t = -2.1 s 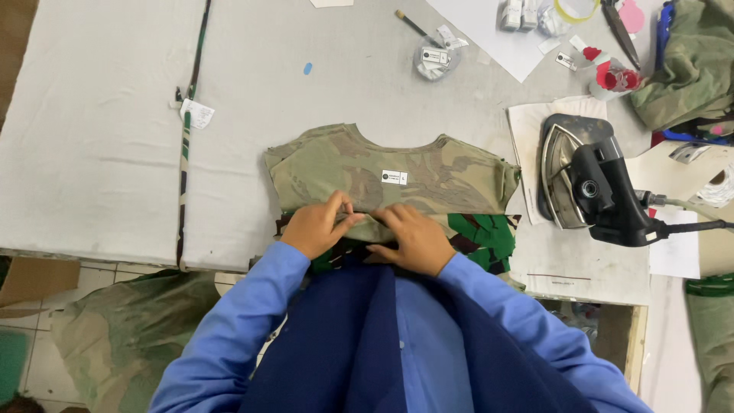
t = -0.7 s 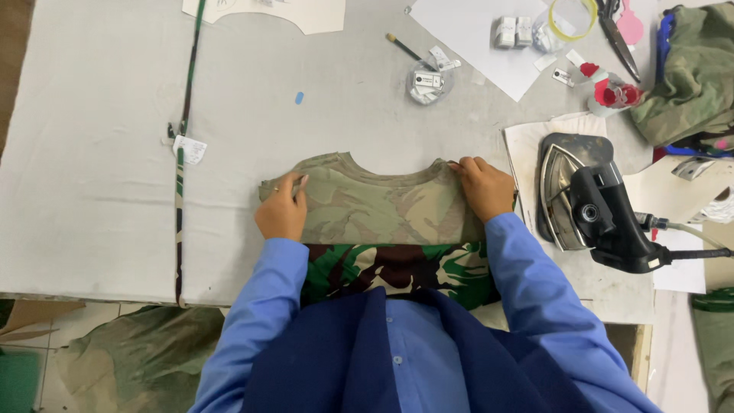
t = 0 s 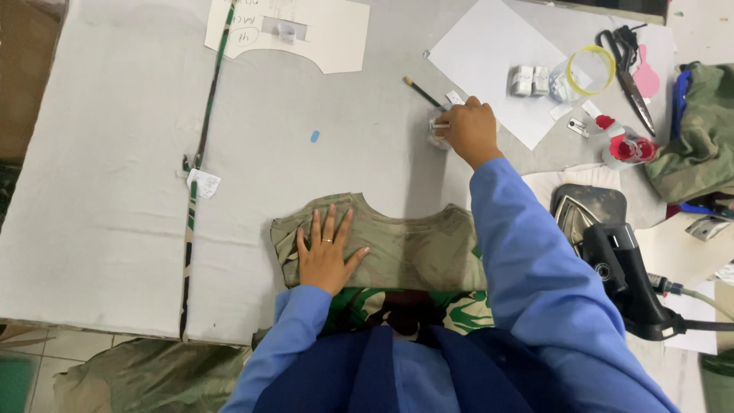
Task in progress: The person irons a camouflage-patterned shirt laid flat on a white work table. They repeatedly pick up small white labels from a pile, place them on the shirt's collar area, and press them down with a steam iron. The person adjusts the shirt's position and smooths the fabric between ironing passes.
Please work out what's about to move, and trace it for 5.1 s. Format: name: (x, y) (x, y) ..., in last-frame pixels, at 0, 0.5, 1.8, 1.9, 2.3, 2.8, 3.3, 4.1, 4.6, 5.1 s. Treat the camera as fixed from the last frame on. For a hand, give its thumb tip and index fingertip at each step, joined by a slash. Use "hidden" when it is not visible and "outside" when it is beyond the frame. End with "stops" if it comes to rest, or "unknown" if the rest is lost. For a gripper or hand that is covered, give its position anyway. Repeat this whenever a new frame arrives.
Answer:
black steam iron: (614, 270) (614, 270) (614, 270) (614, 270) (614, 270) (614, 270) (594, 254) (576, 253) (606, 260) (606, 260)
small white label: (442, 124) (452, 124) (406, 262) (404, 259) stops
left hand: (366, 250)/(350, 213) (366, 250)/(349, 213) (370, 261)/(363, 223) (373, 265)/(361, 230) (386, 263)/(343, 215) (385, 258)/(343, 214) (316, 221)/(309, 206) (312, 218)/(311, 208) (376, 285)/(378, 275) (394, 337)/(391, 318)
right hand: (440, 131)/(445, 125) (448, 135)/(454, 115) (401, 273)/(413, 249) (413, 264)/(436, 248) (406, 258)/(434, 242) (405, 259)/(433, 243) (586, 223)/(616, 222) (561, 221)/(593, 210) (399, 337)/(407, 322) (408, 321)/(411, 317)

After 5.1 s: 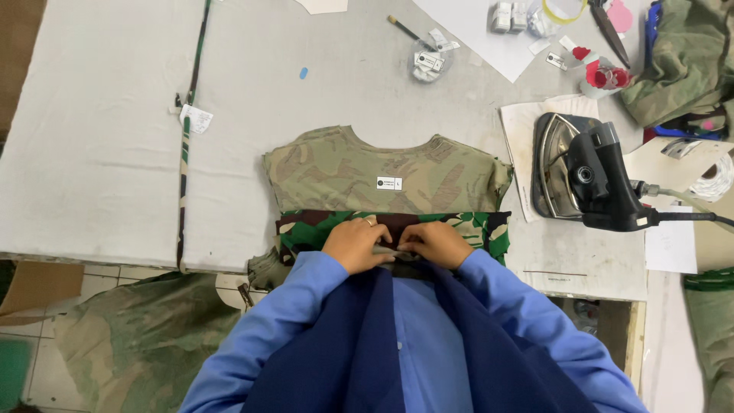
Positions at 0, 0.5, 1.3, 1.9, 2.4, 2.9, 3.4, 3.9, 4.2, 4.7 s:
camouflage shirt panel: (392, 252) (399, 249) (402, 243) (396, 237) (392, 182) (386, 178) stops
small white label: hidden hidden hidden hidden hidden hidden (431, 57) (396, 182) (391, 179) (390, 181)
left hand: (388, 257)/(385, 241) (396, 250)/(394, 239) (357, 240)/(368, 233) (331, 238)/(327, 232) (320, 160)/(319, 150) (375, 193)/(375, 162) (362, 172)/(343, 138) (365, 180)/(327, 153) (379, 180)/(330, 145) (376, 184)/(331, 147)
right hand: (402, 246)/(405, 244) (410, 247)/(413, 243) (450, 248)/(454, 245) (466, 234)/(472, 227) (468, 154)/(468, 150) (446, 103)/(450, 97) (433, 68)/(434, 60) (407, 187)/(426, 179) (399, 187)/(424, 178) (400, 187)/(425, 178)

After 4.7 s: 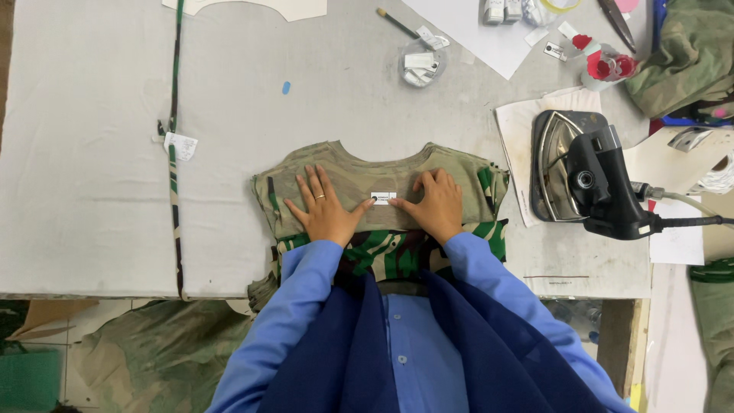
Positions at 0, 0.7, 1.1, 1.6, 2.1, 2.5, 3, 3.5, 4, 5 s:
black steam iron: (587, 180) (537, 167) (383, 198) (573, 172) (590, 179) stops
camouflage shirt panel: hidden hidden hidden (391, 256) (400, 244) (386, 198) (385, 198) (379, 196) stops
small white label: hidden hidden hidden hidden hidden hidden hidden (413, 63) (390, 154) (381, 198)
left hand: (369, 203)/(320, 168) (294, 183)/(289, 173) (316, 195)/(294, 193) (399, 262)/(394, 261) (361, 249)/(358, 242) (341, 178)/(317, 174) (347, 184)/(354, 159) (343, 183)/(320, 156) (384, 167)/(388, 162) (369, 201)/(324, 163)
right hand: (394, 204)/(419, 193) (506, 155)/(530, 136) (354, 225)/(350, 192) (568, 132)/(591, 126) (464, 246)/(456, 232) (457, 173)/(468, 171) (433, 170)/(443, 159) (419, 71)/(418, 63) (384, 162)/(388, 156) (389, 200)/(415, 191)

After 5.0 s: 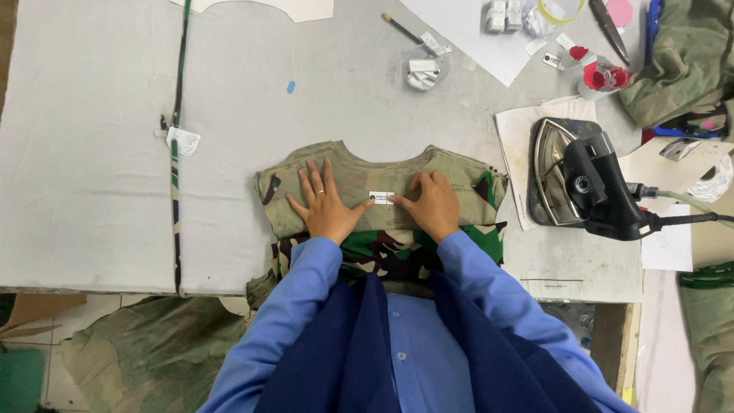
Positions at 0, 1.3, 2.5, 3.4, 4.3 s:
black steam iron: (585, 185) (579, 174) (571, 178) (588, 186) (588, 186)
camouflage shirt panel: hidden hidden hidden (395, 261) (396, 239)
left hand: (371, 201)/(327, 162) (317, 176)/(297, 156) (360, 210)/(358, 196) (389, 262)/(389, 252) (321, 230)/(329, 217)
right hand: (390, 200)/(416, 192) (579, 147)/(612, 140) (567, 148)/(593, 148) (405, 259)/(412, 256) (469, 238)/(467, 222)

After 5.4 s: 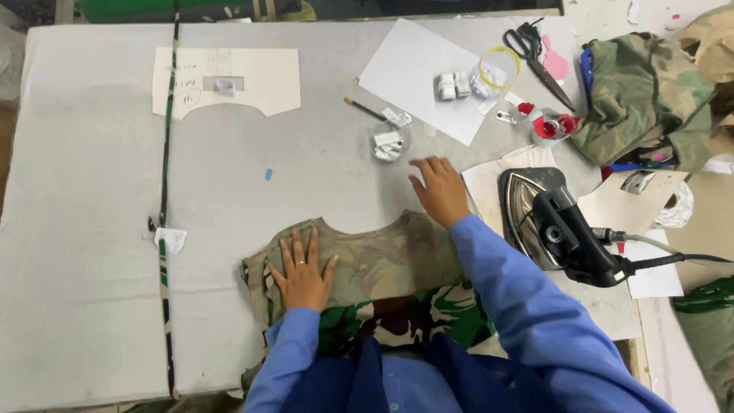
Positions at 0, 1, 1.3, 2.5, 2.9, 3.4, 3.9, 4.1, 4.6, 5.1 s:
black steam iron: (557, 233) (557, 233) (557, 233) (557, 233) (557, 233) (548, 225) (366, 265) (381, 258) (534, 224) (550, 230)
small white label: hidden (395, 132) (414, 127) (372, 268) stops
left hand: (335, 258)/(315, 232) (335, 255)/(313, 228) (336, 275)/(316, 247) (361, 272)/(318, 240) (360, 273)/(319, 240) (313, 261)/(285, 238) (289, 245)/(277, 245) (289, 246)/(276, 246) (295, 249)/(282, 238) (395, 338)/(386, 323)
right hand: (412, 178)/(413, 163) (405, 135)/(404, 128) (411, 136)/(409, 122) (382, 271)/(407, 261) (381, 270)/(407, 261) (546, 201)/(569, 195) (348, 299)/(338, 264) (363, 288)/(357, 252) (522, 197)/(546, 181) (397, 323)/(401, 320)

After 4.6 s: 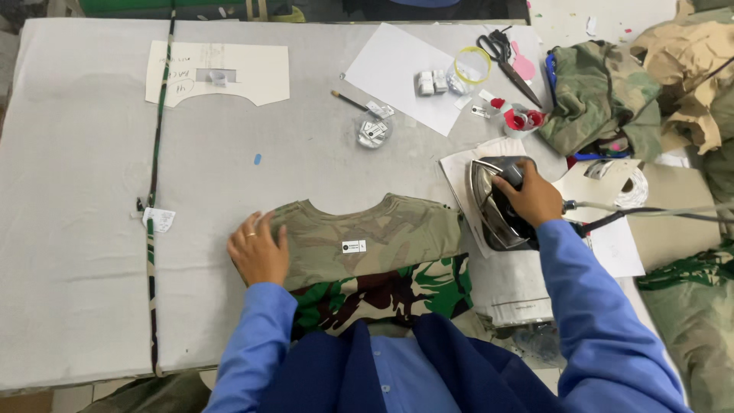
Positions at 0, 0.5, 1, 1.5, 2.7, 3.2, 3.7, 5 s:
camouflage shirt panel: hidden (370, 305) (378, 303) (382, 301) (354, 247) stops
small white label: hidden hidden hidden hidden hidden hidden (376, 126) (395, 229)
left hand: (282, 229)/(270, 217) (378, 312)/(369, 299) (342, 305)/(334, 298) (374, 305)/(368, 292) (282, 234)/(275, 235) (341, 267)/(337, 243) (320, 241)/(296, 218) (327, 246)/(315, 218)
right hand: (495, 179)/(517, 166) (380, 300)/(384, 298) (425, 293)/(423, 284) (426, 297)/(429, 291) (420, 214)/(424, 211) (394, 229)/(400, 217) (375, 136)/(377, 120) (393, 233)/(393, 227)

